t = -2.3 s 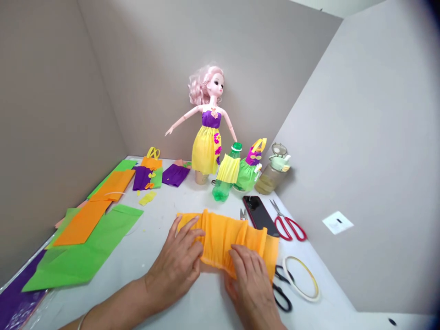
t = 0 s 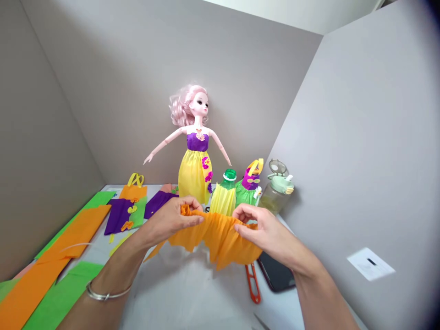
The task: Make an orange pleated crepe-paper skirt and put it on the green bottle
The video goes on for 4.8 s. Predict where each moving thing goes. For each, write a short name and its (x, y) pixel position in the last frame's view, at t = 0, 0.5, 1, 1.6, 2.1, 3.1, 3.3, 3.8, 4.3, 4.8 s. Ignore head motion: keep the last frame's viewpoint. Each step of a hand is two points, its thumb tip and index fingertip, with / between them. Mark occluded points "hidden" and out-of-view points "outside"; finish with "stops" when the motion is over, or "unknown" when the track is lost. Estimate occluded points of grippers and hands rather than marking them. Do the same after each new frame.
orange pleated crepe-paper skirt: (214, 236) (218, 243) (217, 246) (221, 236) (222, 236) (223, 232) stops
left hand: (205, 217)/(200, 216) (209, 216)/(204, 213) (214, 225)/(211, 226) (215, 217)/(211, 217) (214, 214)/(210, 211) (214, 207)/(214, 192) (214, 207)/(214, 192) (214, 206)/(214, 195) (215, 206)/(215, 197) (212, 206)/(213, 199)
right hand: (238, 225)/(238, 227) (235, 219)/(233, 226) (233, 226)/(233, 232) (233, 219)/(234, 225) (232, 215)/(238, 219) (235, 212)/(236, 196) (235, 212)/(236, 197) (236, 212)/(235, 197) (236, 211)/(234, 201) (234, 212)/(231, 195)

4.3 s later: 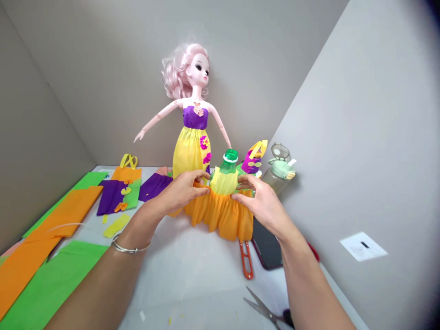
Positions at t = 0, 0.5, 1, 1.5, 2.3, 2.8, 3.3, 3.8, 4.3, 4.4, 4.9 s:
orange pleated crepe-paper skirt: (219, 214) (219, 215) (218, 215) (218, 225) (199, 270) (180, 286) (177, 300) (174, 303) (177, 300) (177, 300) (180, 297)
green plastic bottle with yellow paper bodice: (223, 185) (222, 187) (222, 187) (222, 186) (201, 214) (183, 241) (184, 260) (180, 260) (176, 256) stops
left hand: (212, 189)/(213, 180) (209, 189)/(211, 182) (208, 188)/(210, 182) (207, 190)/(202, 188) (181, 222)/(188, 192) (160, 244)/(181, 210) (158, 264)/(179, 229) (154, 259)/(173, 231) (144, 250)/(164, 228) (143, 247)/(162, 225) (151, 230)/(161, 218)
right hand: (234, 195)/(233, 184) (233, 195)/(230, 178) (232, 195)/(229, 178) (231, 197)/(228, 179) (214, 228)/(207, 195) (197, 251)/(190, 221) (197, 275)/(180, 229) (200, 271)/(183, 227) (206, 275)/(190, 228) (209, 270)/(195, 231) (217, 253)/(222, 249)

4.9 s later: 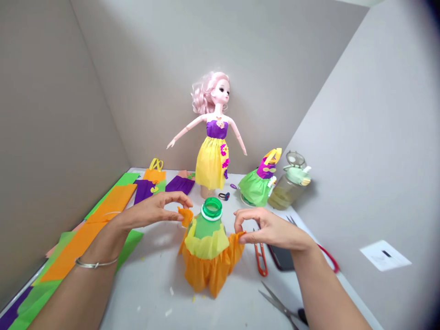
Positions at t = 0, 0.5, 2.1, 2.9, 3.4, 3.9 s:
orange pleated crepe-paper skirt: (208, 270) (210, 270) (213, 262) (219, 262) (220, 264) (223, 263)
left hand: (184, 217)/(190, 209) (186, 205)/(187, 201) unknown
right hand: (238, 241)/(241, 238) (240, 232)/(242, 231) (223, 219)/(220, 223) (233, 219)/(231, 223) (236, 220)/(233, 224) (233, 218)/(232, 223)

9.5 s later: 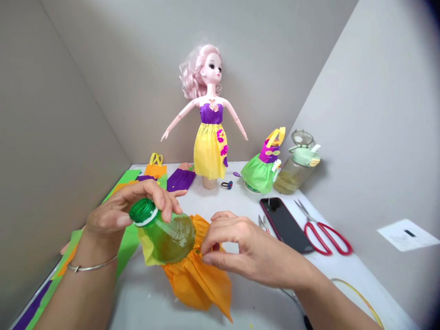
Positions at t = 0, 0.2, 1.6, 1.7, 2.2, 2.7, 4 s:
orange pleated crepe-paper skirt: (196, 278) (200, 278) (199, 278) (200, 278) (202, 276) (204, 275) (208, 275)
green plastic bottle with yellow paper bodice: hidden (168, 237) (170, 239) (170, 240) (172, 242) (173, 243) (170, 255)
right hand: (204, 257)/(207, 269) (206, 243)/(204, 258) (210, 236)/(209, 251) (212, 235)/(208, 250) (212, 237)/(211, 244) (212, 235)/(212, 240) (231, 217)/(226, 223)

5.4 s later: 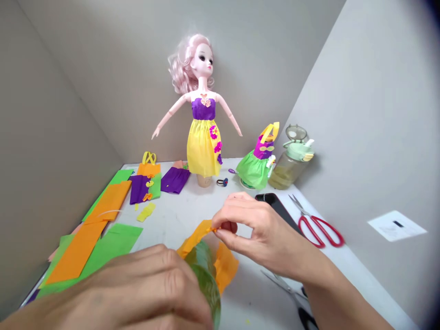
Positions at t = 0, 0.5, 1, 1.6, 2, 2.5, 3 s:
orange pleated crepe-paper skirt: (214, 252) (200, 235) (200, 225) (207, 224) (215, 231) stops
right hand: (223, 227)/(219, 238) (221, 223)/(218, 233) (216, 218)/(214, 223) (232, 234)/(228, 224) (226, 261)/(228, 268) (221, 262)/(222, 270) (226, 245)/(229, 258)

